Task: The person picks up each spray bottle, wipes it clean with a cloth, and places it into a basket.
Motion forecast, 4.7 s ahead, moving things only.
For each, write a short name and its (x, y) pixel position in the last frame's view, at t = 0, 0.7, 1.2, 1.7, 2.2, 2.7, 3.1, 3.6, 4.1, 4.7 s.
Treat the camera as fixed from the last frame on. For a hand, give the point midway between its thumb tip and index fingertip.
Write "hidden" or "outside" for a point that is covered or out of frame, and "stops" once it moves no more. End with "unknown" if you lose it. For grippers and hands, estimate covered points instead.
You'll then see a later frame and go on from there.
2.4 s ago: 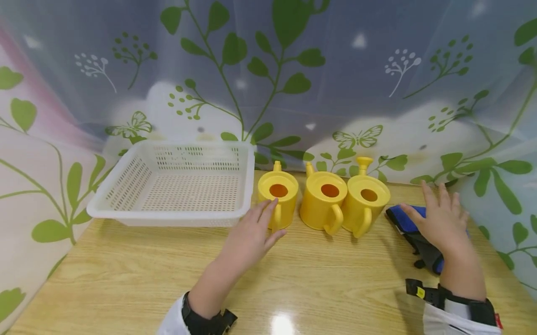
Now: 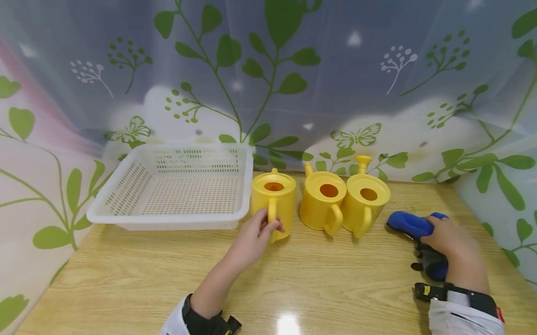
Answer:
yellow watering can: (274, 203) (275, 202) (275, 210) (284, 217) (282, 221) (285, 216) (287, 210) (285, 209) (277, 205) (276, 197)
blue cloth with black trim: (422, 236) (451, 198) (404, 195) (333, 224) (306, 221) (309, 212) (309, 215) (301, 211) (304, 218) (307, 228)
left hand: (278, 219) (270, 209) (264, 206) (266, 207) (269, 213) (268, 208) (270, 197) (269, 195) (259, 190) (252, 188)
right hand: (417, 226) (459, 192) (413, 182) (343, 199) (315, 208) (302, 207) (301, 193) (301, 188) (292, 202) (290, 219)

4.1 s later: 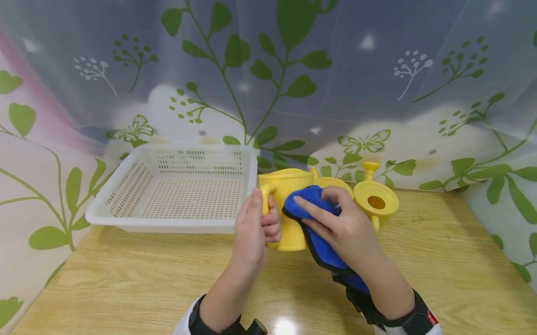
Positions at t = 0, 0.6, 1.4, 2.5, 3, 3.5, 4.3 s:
yellow watering can: (284, 211) (283, 203) (292, 216) (287, 207) (290, 209) (278, 197) (296, 211)
blue cloth with black trim: (321, 233) (325, 242) (325, 230) (327, 237) (327, 231) (325, 243) (332, 228)
left hand: (265, 196) (258, 193) (273, 199) (265, 196) (268, 197) (251, 191) (274, 200)
right hand: (299, 209) (297, 227) (307, 204) (305, 211) (308, 209) (300, 226) (317, 203)

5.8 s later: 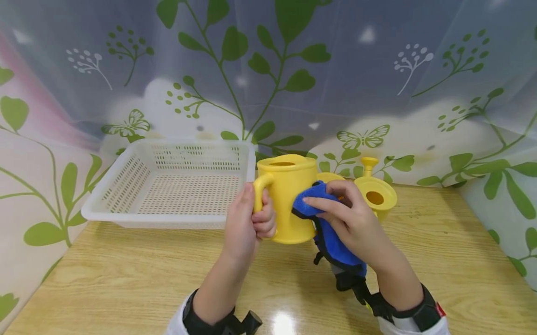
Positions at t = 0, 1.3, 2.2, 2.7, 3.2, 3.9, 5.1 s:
yellow watering can: (288, 199) (272, 188) (297, 202) (278, 191) (273, 186) (297, 202) (277, 187)
blue cloth with black trim: (331, 233) (325, 240) (336, 221) (327, 232) (329, 236) (338, 222) (331, 233)
left hand: (258, 191) (233, 184) (262, 196) (240, 187) (230, 184) (256, 193) (228, 185)
right hand: (310, 206) (303, 218) (327, 187) (309, 206) (307, 211) (331, 185) (318, 203)

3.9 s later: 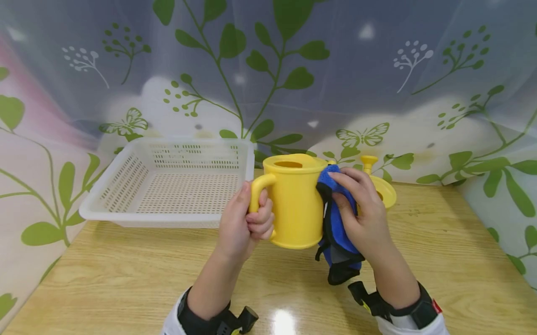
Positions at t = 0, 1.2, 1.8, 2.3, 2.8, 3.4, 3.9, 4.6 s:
yellow watering can: (295, 201) (276, 186) (294, 199) (275, 184) (279, 185) (308, 205) (303, 200) (278, 184)
blue cloth with black trim: (337, 221) (330, 232) (340, 224) (330, 236) (333, 234) (351, 218) (346, 221) (337, 235)
left hand: (255, 192) (226, 184) (251, 194) (226, 188) (228, 188) (264, 203) (257, 199) (229, 187)
right hand: (330, 184) (317, 201) (332, 184) (317, 200) (319, 193) (348, 170) (338, 175) (322, 196)

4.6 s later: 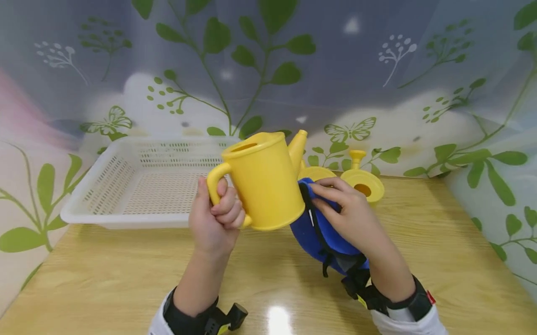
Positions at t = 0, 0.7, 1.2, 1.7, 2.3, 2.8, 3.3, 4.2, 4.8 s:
yellow watering can: (264, 181) (295, 201) (297, 206) (286, 204) (285, 212) (282, 214) (277, 213) (295, 232) (281, 219)
blue cloth with black trim: (326, 231) (339, 216) (366, 198) (363, 198) (356, 199) (342, 217) (329, 228) (310, 221) (335, 227)
left hand: (214, 186) (258, 207) (274, 217) (284, 226) (291, 241) (294, 246) (294, 247) (307, 259) (297, 250)
right hand: (310, 193) (333, 169) (371, 158) (366, 160) (353, 169) (324, 211) (315, 232) (275, 217) (311, 228)

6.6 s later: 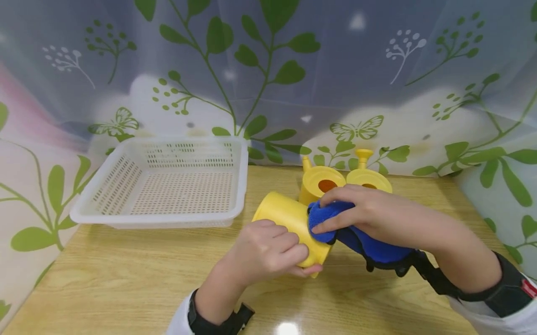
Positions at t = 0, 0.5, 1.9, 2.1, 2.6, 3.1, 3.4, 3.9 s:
yellow watering can: (292, 228) (303, 240) (303, 237) (305, 239) (303, 236) (302, 234) (306, 238) (312, 244)
blue cloth with black trim: (357, 235) (335, 226) (362, 234) (348, 226) (360, 231) (385, 241) (373, 236) (356, 229)
left hand: (304, 255) (312, 267) (309, 264) (312, 269) (307, 265) (306, 262) (311, 268) (316, 280)
right hand: (328, 226) (296, 209) (308, 207) (294, 200) (306, 202) (333, 212) (317, 206) (304, 198)

